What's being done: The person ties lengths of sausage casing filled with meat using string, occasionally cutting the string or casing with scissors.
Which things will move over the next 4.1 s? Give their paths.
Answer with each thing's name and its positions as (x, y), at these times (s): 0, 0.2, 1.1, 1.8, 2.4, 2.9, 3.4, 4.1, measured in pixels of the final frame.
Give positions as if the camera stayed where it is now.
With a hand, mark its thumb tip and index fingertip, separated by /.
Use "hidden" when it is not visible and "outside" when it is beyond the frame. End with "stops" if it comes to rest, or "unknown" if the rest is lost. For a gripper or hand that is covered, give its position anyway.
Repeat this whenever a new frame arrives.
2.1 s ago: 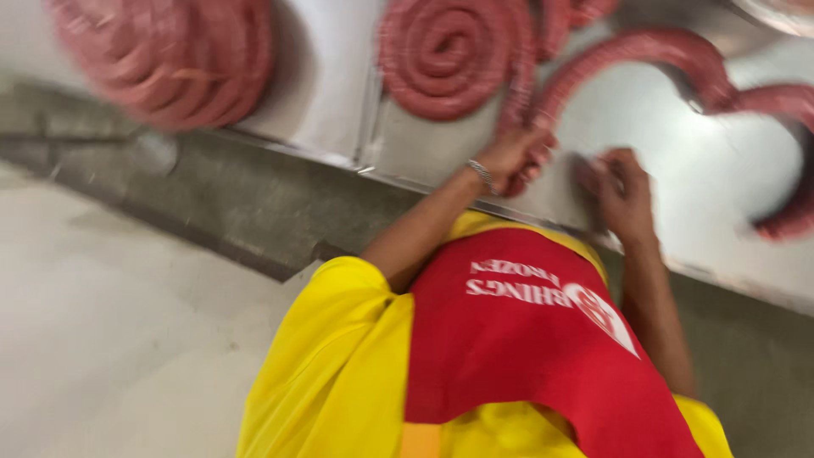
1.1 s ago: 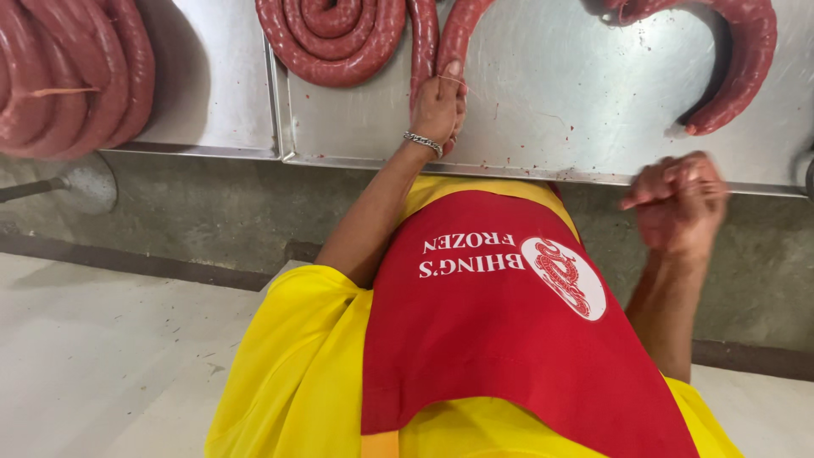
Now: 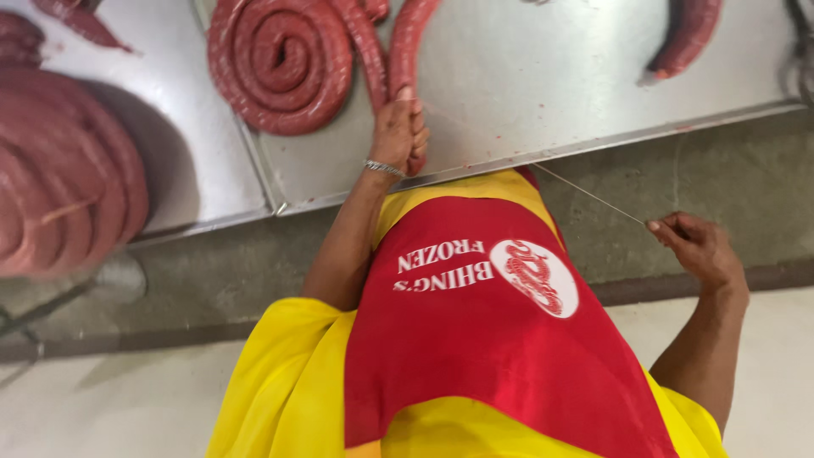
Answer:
long spiral-coiled sausage: (280, 56) (280, 59) (300, 54) (282, 62) (278, 64) (288, 59) (281, 56) (299, 67)
pair of curved sausage links: (684, 32) (685, 44) (557, 9) outside outside outside outside outside
thin white string: (585, 192) (564, 190) (667, 240) (507, 138) (586, 158) (593, 181) (618, 176) (620, 188)
left hand: (402, 92)/(411, 116) (405, 96)/(411, 120) (415, 111)/(413, 122) (422, 113)/(425, 123) (410, 101)/(419, 114) (410, 103)/(416, 115) (406, 104)/(415, 113) (430, 112)/(437, 126)
right hand: (650, 224)/(656, 233) (658, 238)/(663, 250) (662, 277)/(665, 287) (591, 18)/outside (633, 190)/(656, 158) (462, 149)/(475, 99) (786, 159)/(765, 166) (695, 191)/(697, 174)

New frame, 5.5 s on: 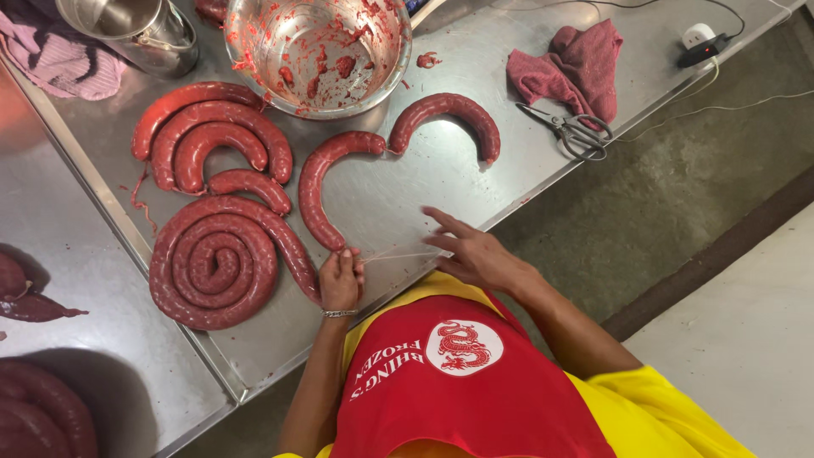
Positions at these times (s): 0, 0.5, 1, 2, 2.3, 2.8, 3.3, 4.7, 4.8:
pair of curved sausage links: (388, 145) (397, 153) (395, 151) (388, 148) (386, 144) (373, 164) (379, 158) (391, 154) (399, 159)
metal scissors: (568, 130) (568, 130) (568, 130) (544, 141) (524, 176) (386, 274) (354, 271) (549, 142) (549, 142)
thin white string: (404, 256) (501, 315) (565, 254) (408, 257) (396, 265) hidden hidden hidden hidden
left hand: (347, 251)/(357, 255) (356, 264)/(356, 262) (337, 262)/(339, 246) (328, 261)/(337, 259) (321, 261)/(328, 252) (313, 265)/(321, 254) (315, 269)/(324, 278) (346, 269)/(352, 265) (348, 267)/(353, 263)
right hand: (439, 263)/(420, 245) (553, 323)/(560, 329) (625, 220)/(616, 231) (563, 167)/(565, 145) (517, 203)/(512, 192) (414, 278)/(405, 286) (373, 290)/(374, 273) (396, 180)/(392, 160) (404, 186)/(398, 165)

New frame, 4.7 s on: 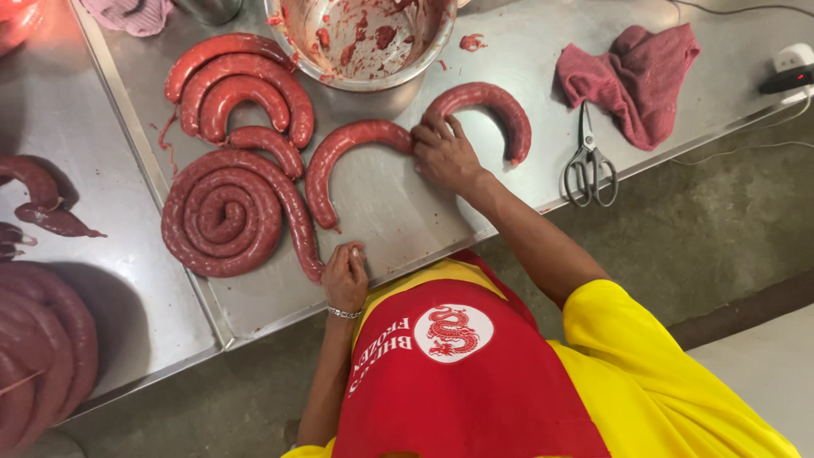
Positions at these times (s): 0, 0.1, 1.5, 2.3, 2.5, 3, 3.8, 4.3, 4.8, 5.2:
thin white string: hidden hidden (446, 233) (357, 234) (437, 249) (360, 282) (294, 276) (379, 238) (284, 290) (321, 272)
left hand: (354, 250)/(360, 246) (355, 248)/(361, 244) (369, 239)/(377, 234) (347, 234)/(359, 233) (339, 235)/(347, 238) (352, 236)/(360, 241) (354, 248)/(349, 230) (320, 241)/(328, 243) (350, 232)/(358, 219) (361, 243)/(358, 223)

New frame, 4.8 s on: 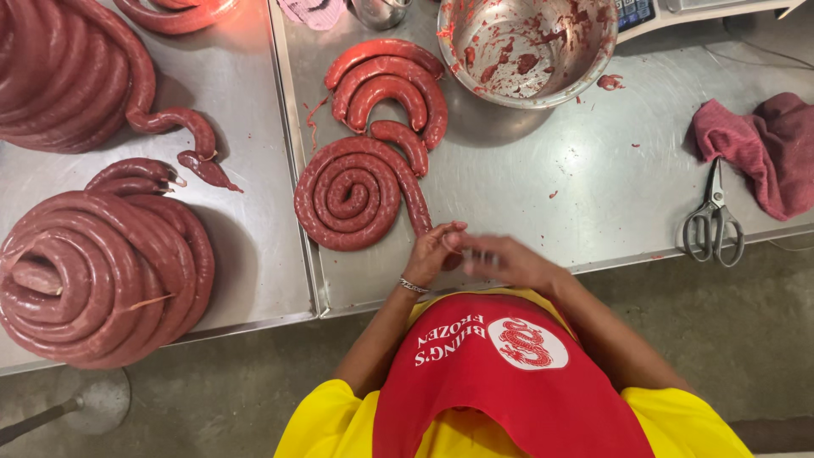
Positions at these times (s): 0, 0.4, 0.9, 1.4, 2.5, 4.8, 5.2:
long spiral-coiled sausage: (350, 196) (349, 203) (345, 203) (345, 206) (370, 240) (344, 176) (337, 183)
thin white string: (468, 244) (478, 247) (545, 247) (533, 246) stops
short curved sausage piece: (403, 137) (403, 137) (403, 137) (403, 137) (403, 137) (417, 151) (400, 166)
left hand: (457, 238)/(466, 230) (463, 252)/(464, 234) (447, 243)/(455, 247) (402, 252)/(392, 216) (354, 290)/(357, 260) (360, 268)/(356, 255) (440, 278)/(439, 242)
right hand: (466, 259)/(459, 239) (483, 235)/(491, 240) (597, 249)/(608, 261) (618, 244)/(645, 228) unknown

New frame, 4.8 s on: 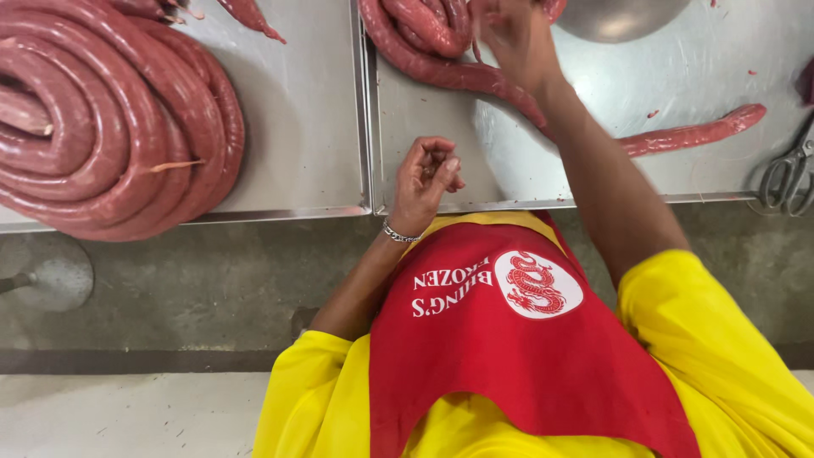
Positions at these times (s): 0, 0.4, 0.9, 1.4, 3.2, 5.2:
long spiral-coiled sausage: (432, 32) (411, 42) (408, 36) (388, 28) (342, 33) hidden
metal scissors: (791, 172) (791, 172) (791, 172) (791, 172) (790, 201) (755, 199)
short curved sausage piece: (547, 10) (473, 40) stops
left hand: (452, 163)/(448, 145) (528, 186)/(541, 143) (508, 221)/(495, 196) (520, 210)/(502, 192) (493, 203)/(478, 198) unknown
right hand: (490, 60)/(494, 36) (549, 178)/(559, 159) (570, 177)/(589, 172) (572, 185)/(594, 173) (780, 203)/outside (717, 223)/(727, 217)

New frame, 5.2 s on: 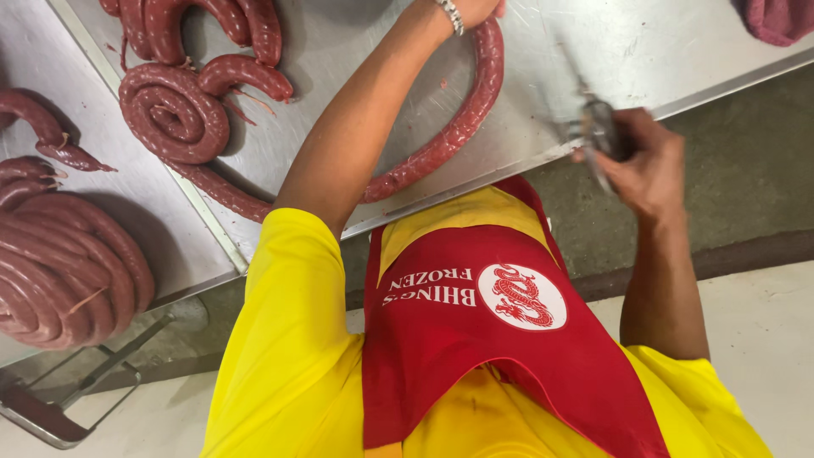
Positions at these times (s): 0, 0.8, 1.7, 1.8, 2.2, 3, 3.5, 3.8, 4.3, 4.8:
long spiral-coiled sausage: hidden (190, 118) (190, 118) (190, 118) (190, 118) (197, 146) (183, 147) (183, 140) (162, 123) (183, 124)
metal scissors: (595, 121) (622, 89) stops
thin white string: hidden (414, 198) (326, 274) (331, 259) (366, 250) (422, 191) (375, 140) (359, 146) (330, 156) (373, 180)
right hand: (587, 151)/(608, 132) (441, 194)/(441, 171) (363, 258)/(352, 227) (373, 247)/(367, 235) (396, 238)/(400, 185) (529, 133)/(594, 55) (456, 90)/outside (415, 65)/outside (374, 192)/(372, 161) (319, 204)/(317, 202)

